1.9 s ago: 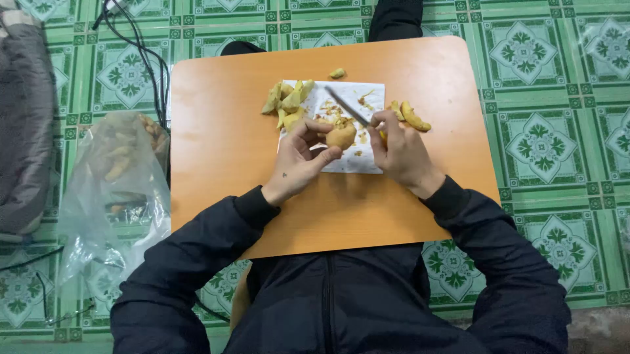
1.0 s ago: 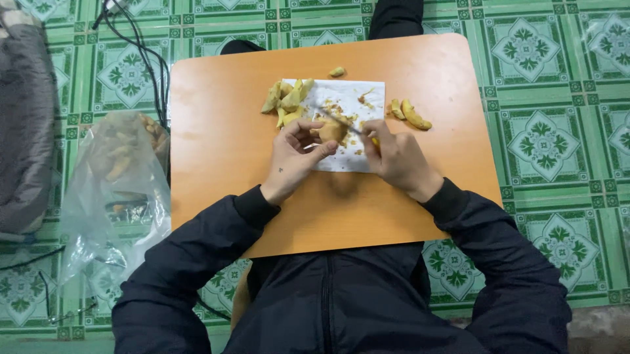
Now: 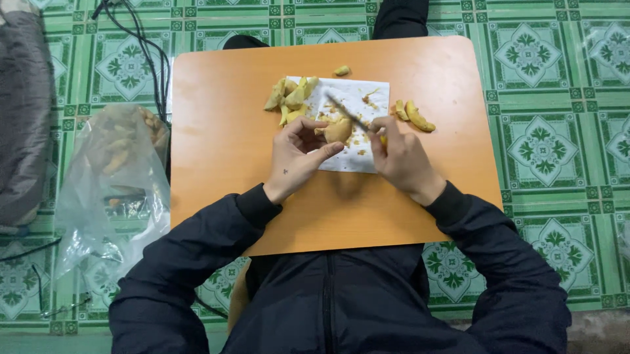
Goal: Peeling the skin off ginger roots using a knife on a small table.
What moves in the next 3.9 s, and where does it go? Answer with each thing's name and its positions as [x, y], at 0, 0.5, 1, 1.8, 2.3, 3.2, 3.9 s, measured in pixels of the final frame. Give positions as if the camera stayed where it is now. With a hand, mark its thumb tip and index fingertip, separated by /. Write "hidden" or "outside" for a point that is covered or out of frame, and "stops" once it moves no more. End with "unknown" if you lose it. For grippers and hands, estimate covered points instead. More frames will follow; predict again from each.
rounded piece of ginger root: [338, 131] [337, 131] [340, 132] [332, 132] [331, 130] [341, 126] [328, 116]
left hand: [346, 146]/[329, 125] [346, 146]/[329, 123] [348, 149]/[330, 126] [345, 143]/[328, 123] [343, 139]/[326, 125] [346, 140]/[334, 120] [331, 124]/[323, 109]

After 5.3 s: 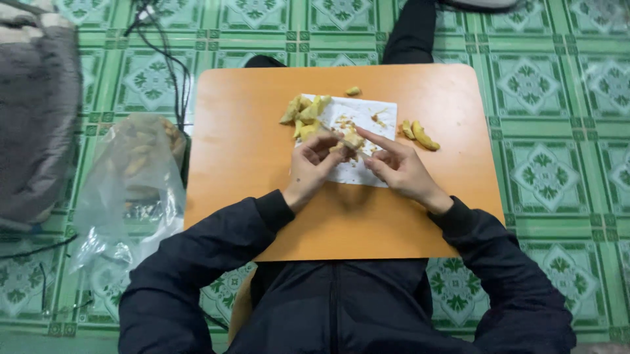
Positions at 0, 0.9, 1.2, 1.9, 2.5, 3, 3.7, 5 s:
small knife with yellow handle: [362, 154] [369, 139] [369, 144] [376, 142] [376, 148] [375, 141] [366, 151] [379, 143]
left hand: [347, 152]/[342, 137] [348, 143]/[344, 133] [350, 145]/[342, 127] [349, 146]/[343, 128] [348, 146]/[341, 128] [333, 133]/[342, 125] [347, 144]/[345, 125] [343, 139]/[339, 125]
right hand: [368, 161]/[360, 129] [378, 149]/[364, 131] [370, 156]/[360, 127] [380, 146]/[372, 121] [377, 150]/[365, 125] [379, 146]/[373, 118] [371, 156]/[364, 124] [385, 147]/[369, 122]

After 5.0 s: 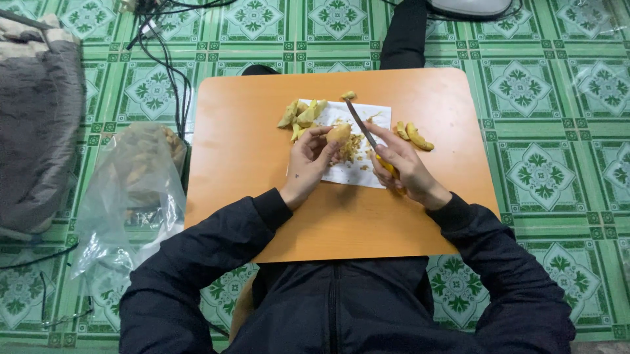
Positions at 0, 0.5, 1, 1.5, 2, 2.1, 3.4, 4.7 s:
small knife with yellow handle: [373, 144] [376, 139] [374, 139] [373, 140] [373, 141] [369, 145] [365, 155] [363, 159]
left hand: [339, 140]/[335, 127] [333, 139]/[329, 122] [340, 148]/[329, 136] [341, 148]/[328, 145] [339, 143]/[327, 125] [336, 139]/[329, 122] [346, 166]/[336, 143] [343, 164]/[335, 146]
right hand: [379, 147]/[363, 124] [381, 142]/[381, 113] [380, 146]/[399, 103] [378, 148]/[397, 105] [379, 145]/[380, 112] [376, 146]/[369, 117] [369, 160]/[353, 131] [369, 164]/[354, 134]

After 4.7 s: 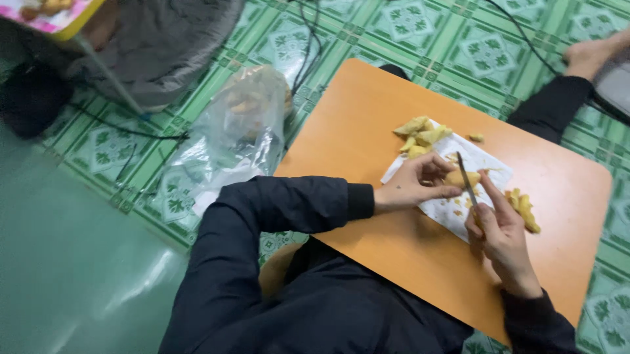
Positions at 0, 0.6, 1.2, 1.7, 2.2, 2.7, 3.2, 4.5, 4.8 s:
small knife with yellow handle: [474, 202] [482, 193] [487, 189] [485, 190] [486, 189] [487, 191] [488, 191] [478, 201] [485, 192]
right hand: [479, 209]/[478, 174] [495, 200]/[483, 177] [497, 199]/[487, 178] [497, 201]/[485, 177] [497, 200]/[484, 178] [498, 200]/[484, 179] [501, 200]/[488, 177] [484, 204]/[481, 174] [497, 200]/[483, 177]

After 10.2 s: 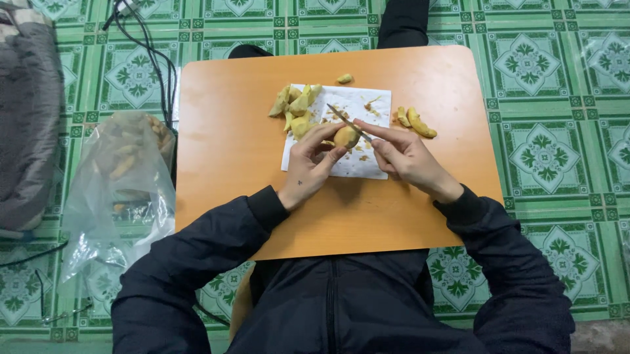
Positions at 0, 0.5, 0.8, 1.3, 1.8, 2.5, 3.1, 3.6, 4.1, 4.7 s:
left hand: [346, 146]/[346, 122] [344, 142]/[346, 118] [333, 137]/[344, 119] [345, 146]/[338, 118] [347, 148]/[340, 119] [347, 147]/[344, 120] [346, 147]/[342, 120] [348, 148]/[342, 120] [351, 150]/[342, 121] [347, 147]/[343, 120]

